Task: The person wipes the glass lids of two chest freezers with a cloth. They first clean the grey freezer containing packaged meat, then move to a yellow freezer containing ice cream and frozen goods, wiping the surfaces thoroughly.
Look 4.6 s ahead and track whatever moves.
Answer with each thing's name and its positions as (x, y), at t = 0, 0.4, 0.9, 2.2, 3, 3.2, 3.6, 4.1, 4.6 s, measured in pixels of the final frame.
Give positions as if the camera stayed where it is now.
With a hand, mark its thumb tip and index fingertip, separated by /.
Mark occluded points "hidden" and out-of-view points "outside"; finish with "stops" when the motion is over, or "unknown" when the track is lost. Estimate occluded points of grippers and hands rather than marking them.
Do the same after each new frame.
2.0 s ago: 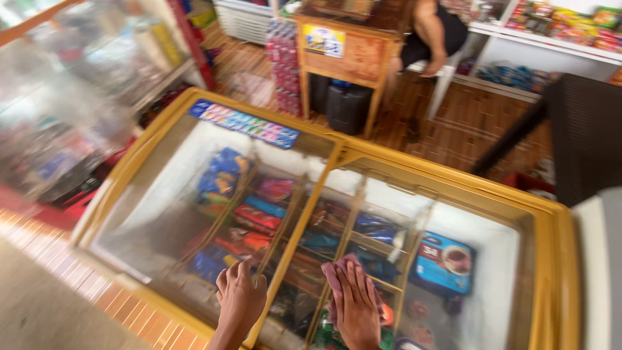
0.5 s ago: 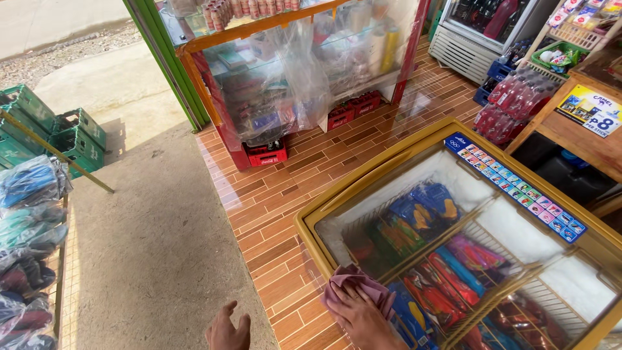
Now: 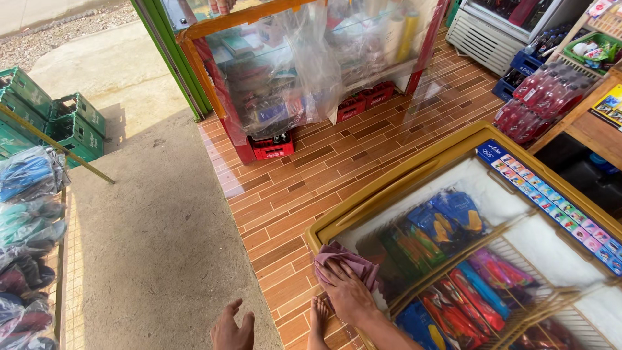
pink cleaning cloth: (346, 270) (325, 224) (387, 162) (393, 149) (360, 165) (421, 137) (380, 178) (373, 169) (341, 208)
left hand: (249, 314)/(237, 302) (251, 268)/(242, 263) (275, 224)/(274, 225) (290, 183)/(292, 184) (287, 155)/(287, 152) (285, 149)/(286, 147) (295, 145)/(297, 139) (297, 176)/(301, 169) (307, 185)/(311, 176)
right hand: (330, 290)/(319, 272) (308, 237)/(307, 213) (359, 168)/(367, 175) (365, 154)/(368, 152) (343, 162)/(345, 162) (402, 147)/(407, 147) (361, 187)/(366, 189) (361, 177)/(361, 168) (341, 213)/(338, 207)

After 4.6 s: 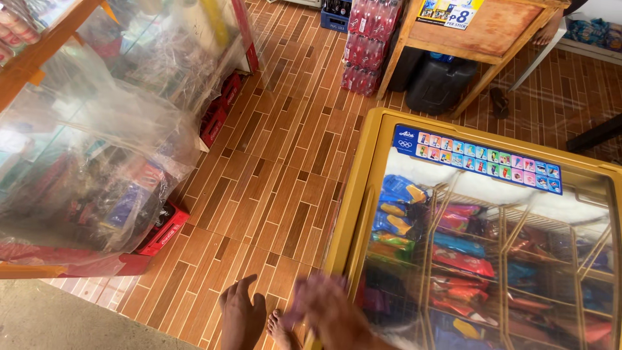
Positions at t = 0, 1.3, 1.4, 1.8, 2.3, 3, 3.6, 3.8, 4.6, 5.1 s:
pink cleaning cloth: (313, 296) (359, 243) (372, 192) (409, 150) (552, 168) (474, 144) outside (547, 165) (379, 186) (345, 346)
left hand: (257, 294)/(252, 276) (296, 258)/(296, 247) (310, 246)/(309, 234) (320, 236)/(316, 219) (328, 225)/(323, 209) (371, 225)/(372, 208) (373, 249)/(373, 234) (352, 264)/(350, 249) (302, 279)/(298, 263) (339, 310)/(332, 290)
right hand: (317, 302)/(310, 296) (345, 257)/(343, 228) (354, 203)/(355, 178) (395, 154)/(395, 135) (534, 159)/(552, 142) (452, 143)/(463, 123) (606, 180)/outside (526, 155)/(544, 137) (364, 198)/(348, 179) outside

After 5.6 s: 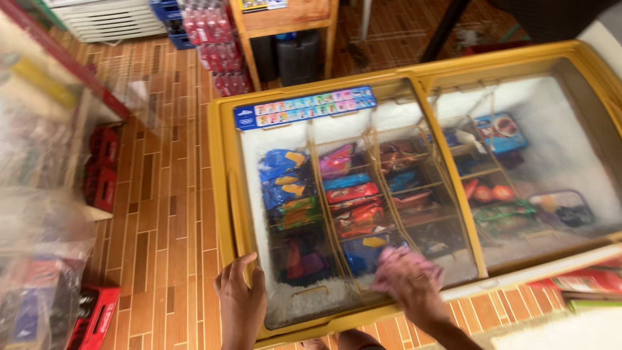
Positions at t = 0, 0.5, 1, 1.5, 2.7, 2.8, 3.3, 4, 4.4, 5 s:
pink cleaning cloth: (406, 270) (476, 216) (462, 154) (495, 241) (463, 83) (481, 82) (451, 119) (479, 185) (575, 225) (563, 233)
left hand: (257, 268)/(252, 255) (314, 238)/(311, 226) (378, 224)/(374, 213) (419, 202)/(414, 191) (400, 162)/(396, 153) (398, 163)/(394, 155) (401, 171)/(397, 163) (415, 207)/(411, 198) (424, 228)/(420, 218) (460, 221)/(456, 213)
right hand: (393, 293)/(388, 271) (456, 218)/(470, 198) (443, 156)/(451, 137) (471, 253)/(478, 226) (452, 82)/(446, 68) (468, 80)/(466, 65) (437, 120)/(436, 109) (461, 192)/(463, 170) (553, 238)/(570, 220) (538, 238)/(552, 219)

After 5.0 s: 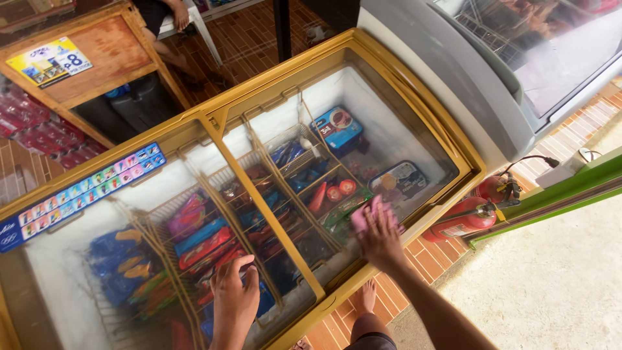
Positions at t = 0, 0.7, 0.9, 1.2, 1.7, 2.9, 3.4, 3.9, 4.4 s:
pink cleaning cloth: (376, 220) (379, 216) (438, 169) (417, 167) (392, 108) (366, 80) (293, 104) (406, 102) (327, 187)
left hand: (252, 267)/(249, 258) (320, 198)/(316, 188) (328, 191)/(323, 183) (343, 177)/(339, 169) (339, 161)/(334, 155) (299, 149)/(293, 143) (279, 162)/(264, 155) (276, 184)/(264, 178) (241, 259)/(222, 256)
right hand: (360, 232)/(365, 209) (370, 233)/(370, 209) (422, 182)/(428, 160) (405, 177)/(408, 156) (377, 117)/(379, 99) (355, 95)/(349, 76) (283, 116)/(276, 99) (391, 110)/(394, 94) (328, 185)/(327, 180)

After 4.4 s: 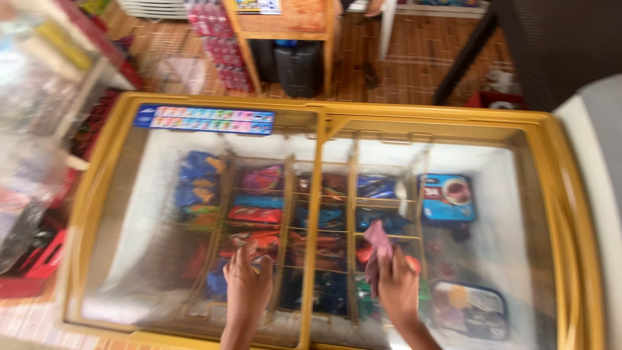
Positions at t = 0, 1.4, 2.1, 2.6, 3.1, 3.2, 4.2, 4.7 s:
pink cleaning cloth: (380, 253) (214, 227) (194, 217) (150, 282) (109, 276) (103, 275) (91, 273) (123, 277)
left hand: (266, 257)/(255, 242) (97, 343)/(91, 333) outside outside outside outside outside outside/(77, 343)
right hand: (381, 253)/(386, 245) (188, 247)/(182, 227) (174, 244)/(164, 224) (136, 318)/(126, 312) (101, 303)/(82, 302) (98, 299)/(78, 300) (84, 300)/(64, 300) (114, 308)/(98, 306)

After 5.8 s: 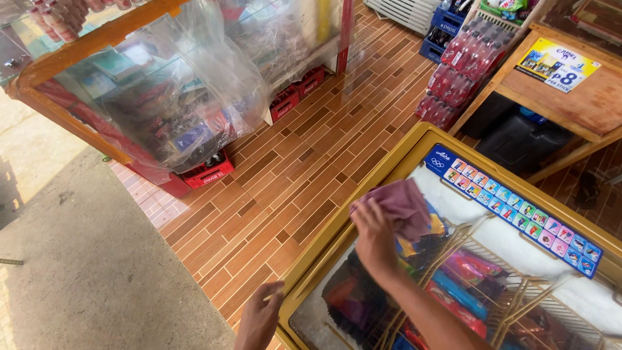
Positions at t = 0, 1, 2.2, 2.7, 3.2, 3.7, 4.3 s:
pink cleaning cloth: (396, 209) (467, 179) outside (431, 313) (422, 314) outside outside
left hand: (280, 292)/(281, 284) (361, 254)/(353, 243) (361, 325)/(358, 304) (331, 336)/(324, 317) (319, 345)/(310, 328) (347, 336)/(340, 314) outside
right hand: (368, 225)/(354, 210) (446, 184)/(449, 164) (585, 348)/(617, 332) (405, 336)/(400, 304) (383, 319)/(392, 286) (530, 327)/(554, 308) outside

